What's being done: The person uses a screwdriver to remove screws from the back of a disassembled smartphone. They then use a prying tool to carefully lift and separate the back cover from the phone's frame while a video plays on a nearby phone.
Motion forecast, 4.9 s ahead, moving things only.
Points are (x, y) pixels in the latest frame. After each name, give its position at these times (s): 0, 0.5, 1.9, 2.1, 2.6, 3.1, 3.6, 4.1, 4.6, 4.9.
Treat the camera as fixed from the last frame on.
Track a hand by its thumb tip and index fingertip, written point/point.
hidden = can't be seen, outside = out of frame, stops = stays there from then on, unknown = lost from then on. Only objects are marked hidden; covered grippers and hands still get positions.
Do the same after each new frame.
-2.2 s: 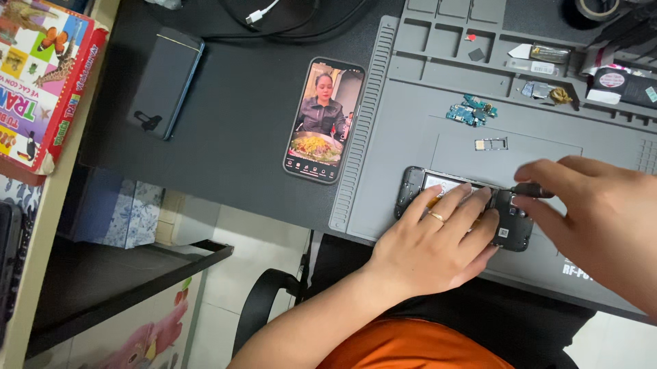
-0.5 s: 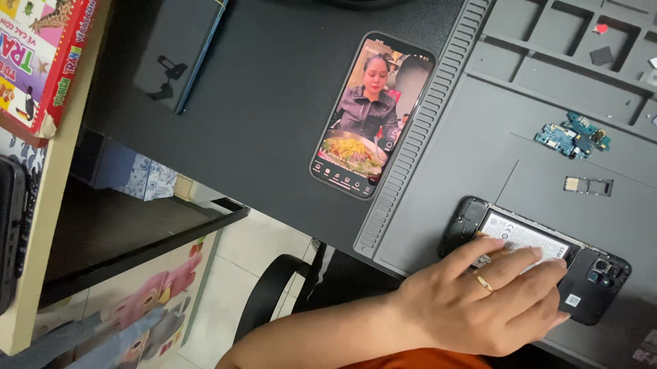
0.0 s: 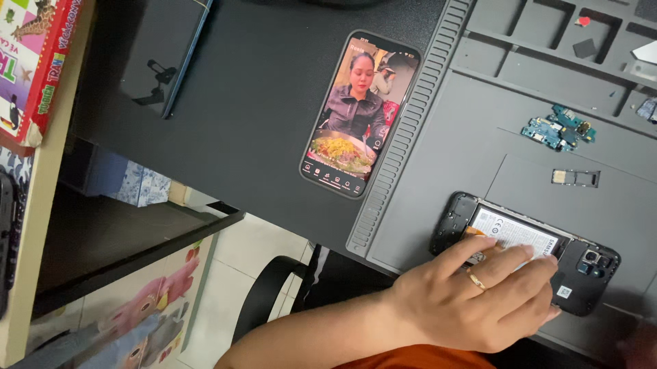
grey precision screwdriver: hidden hidden (615, 355) (618, 350) (588, 311) (596, 314) (592, 325) (587, 338) (645, 344) (643, 337)
left hand: (556, 306)/(534, 288) (567, 319)/(552, 282) (551, 327)/(520, 310) (541, 312)/(528, 303) (528, 305)/(518, 297) (527, 306)/(518, 296) (544, 309)/(536, 293) (558, 321)/(538, 298) (556, 321)/(530, 297) (552, 312)/(530, 294)

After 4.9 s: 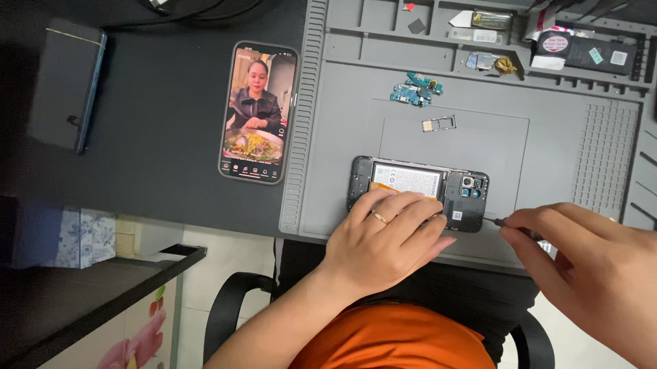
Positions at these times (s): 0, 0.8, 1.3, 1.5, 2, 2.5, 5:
grey precision screwdriver: (524, 231) (521, 222) (525, 218) (520, 221) (528, 227) (537, 228) hidden
left hand: (454, 229)/(435, 220) (446, 225)/(427, 225) (445, 225)/(426, 228) (445, 224)/(426, 228) (449, 225)/(431, 227) (449, 224)/(432, 225) (419, 220)/(420, 233)
right hand: (513, 228)/(513, 231) (519, 230)/(498, 210) (514, 231)/(503, 206) (521, 232)/(504, 212) (510, 238)/(512, 217) (525, 244)/(522, 227) unknown

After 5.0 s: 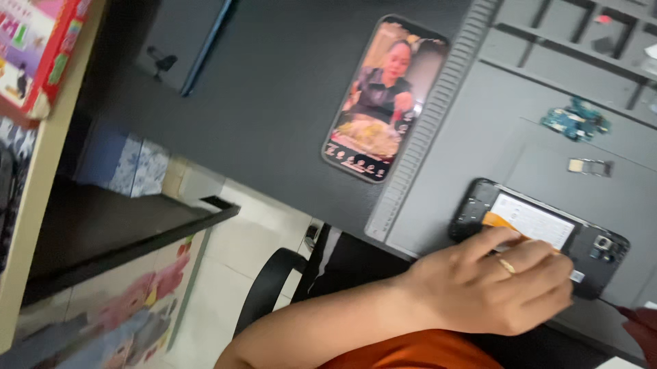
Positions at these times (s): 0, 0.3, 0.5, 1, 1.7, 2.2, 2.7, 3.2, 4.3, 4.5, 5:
grey precision screwdriver: hidden hidden (619, 316) (639, 318) outside outside outside outside outside (639, 275) (626, 258)
left hand: (564, 276)/(546, 285) (583, 284)/(561, 282) (584, 287)/(563, 278) (585, 294)/(579, 278) (573, 291)/(574, 277) (578, 287)/(581, 285) (574, 185)/(573, 161) (556, 263)/(551, 233) (548, 267)/(556, 243) (550, 267)/(556, 244) (547, 271)/(553, 248)

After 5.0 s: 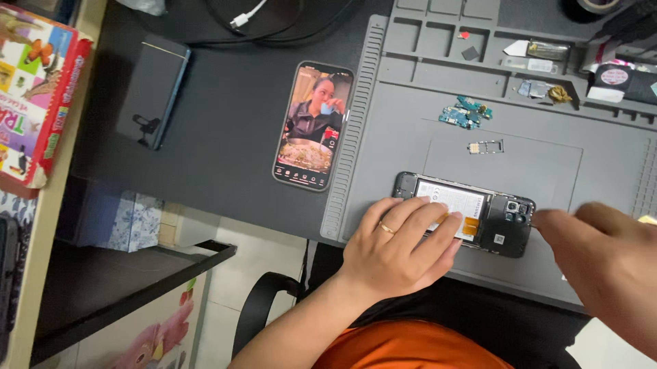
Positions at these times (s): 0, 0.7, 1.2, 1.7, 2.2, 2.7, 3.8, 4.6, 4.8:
grey precision screwdriver: (542, 219) (558, 235) (572, 225) (527, 238) (551, 209) (549, 205) (542, 204) (536, 206) (532, 205)
left hand: (454, 237)/(455, 218) (456, 237)/(456, 220) (460, 235)/(458, 217) (466, 243)/(460, 238) (450, 159)/(447, 157) (454, 160)/(454, 153) (477, 222)/(483, 203) (481, 223)/(476, 218) (482, 223)/(476, 217)
right hand: (562, 236)/(539, 217) (578, 257)/(562, 231) (582, 240)/(584, 229) (539, 254)/(531, 241) (558, 219)/(558, 213) (557, 211)/(564, 212) (548, 215)/(543, 193) (527, 207)/(535, 201) (524, 206)/(535, 202)

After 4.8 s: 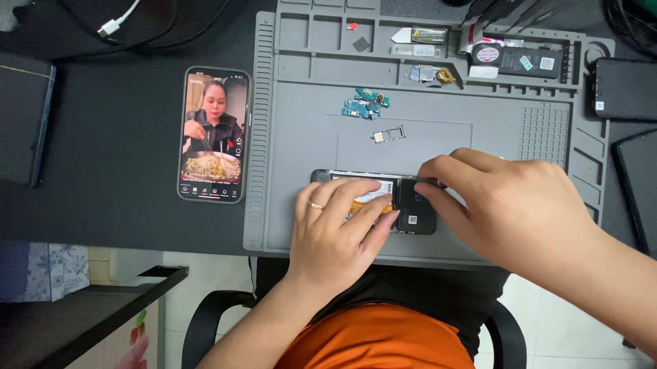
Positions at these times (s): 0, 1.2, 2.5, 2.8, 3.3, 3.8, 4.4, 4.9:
grey precision screwdriver: (433, 182) (427, 178) (447, 177) (447, 175) (449, 179) (442, 179) (449, 180) (439, 223)
left hand: (393, 208)/(387, 202) (396, 214)/(388, 209) (395, 217)/(383, 214) (395, 217)/(382, 216) (396, 215)/(381, 217) (398, 218)/(384, 213) (399, 217)/(384, 213) (397, 213)/(391, 215)
right hand: (427, 184)/(435, 179) (429, 179)/(435, 175) (436, 177)/(431, 172) (444, 182)/(423, 162) (440, 179)/(428, 166) (435, 181)/(423, 162) (438, 184)/(437, 173) (427, 235)/(432, 220)

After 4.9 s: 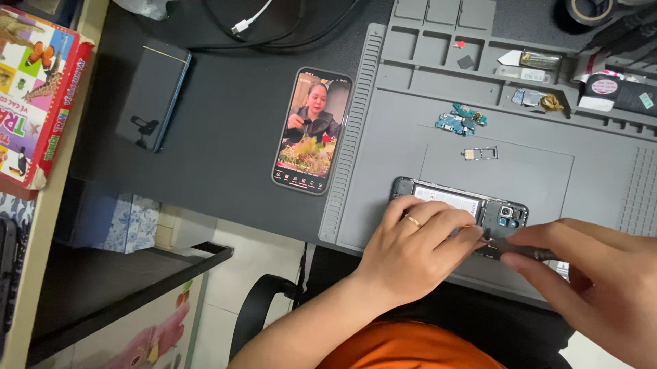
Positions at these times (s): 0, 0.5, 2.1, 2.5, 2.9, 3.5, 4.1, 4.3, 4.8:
grey precision screwdriver: (526, 250) (606, 228) (615, 215) (609, 235) (598, 233) (575, 206) (563, 210) (569, 211) (564, 210)
left hand: (481, 232)/(475, 233) (485, 234)/(474, 238) (409, 241)/(404, 234) (419, 236)/(413, 226) (422, 234)/(416, 223) (402, 239)/(416, 217) stops
right hand: (510, 260)/(517, 246) (592, 224)/(604, 215) (635, 228)/(630, 214) (584, 228)/(582, 220) (573, 224)/(577, 215) (540, 206)/(571, 212) (562, 212)/(544, 196) (570, 213)/(547, 200) (542, 217)/(542, 197)

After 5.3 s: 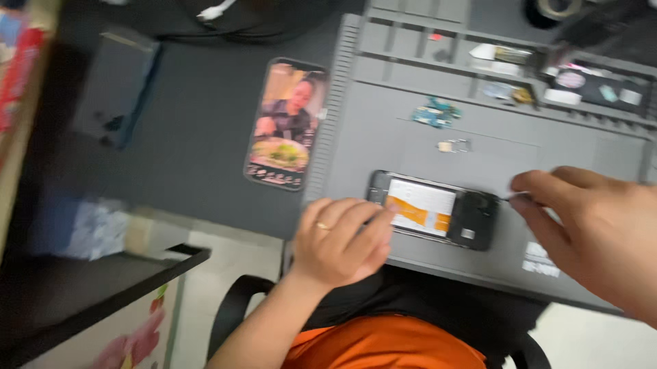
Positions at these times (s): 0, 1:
grey precision screwdriver: (526, 197) (568, 206)
left hand: (384, 237)/(394, 211) (412, 226)/(408, 180)
right hand: (519, 204)/(512, 193) (558, 201)/(563, 196)

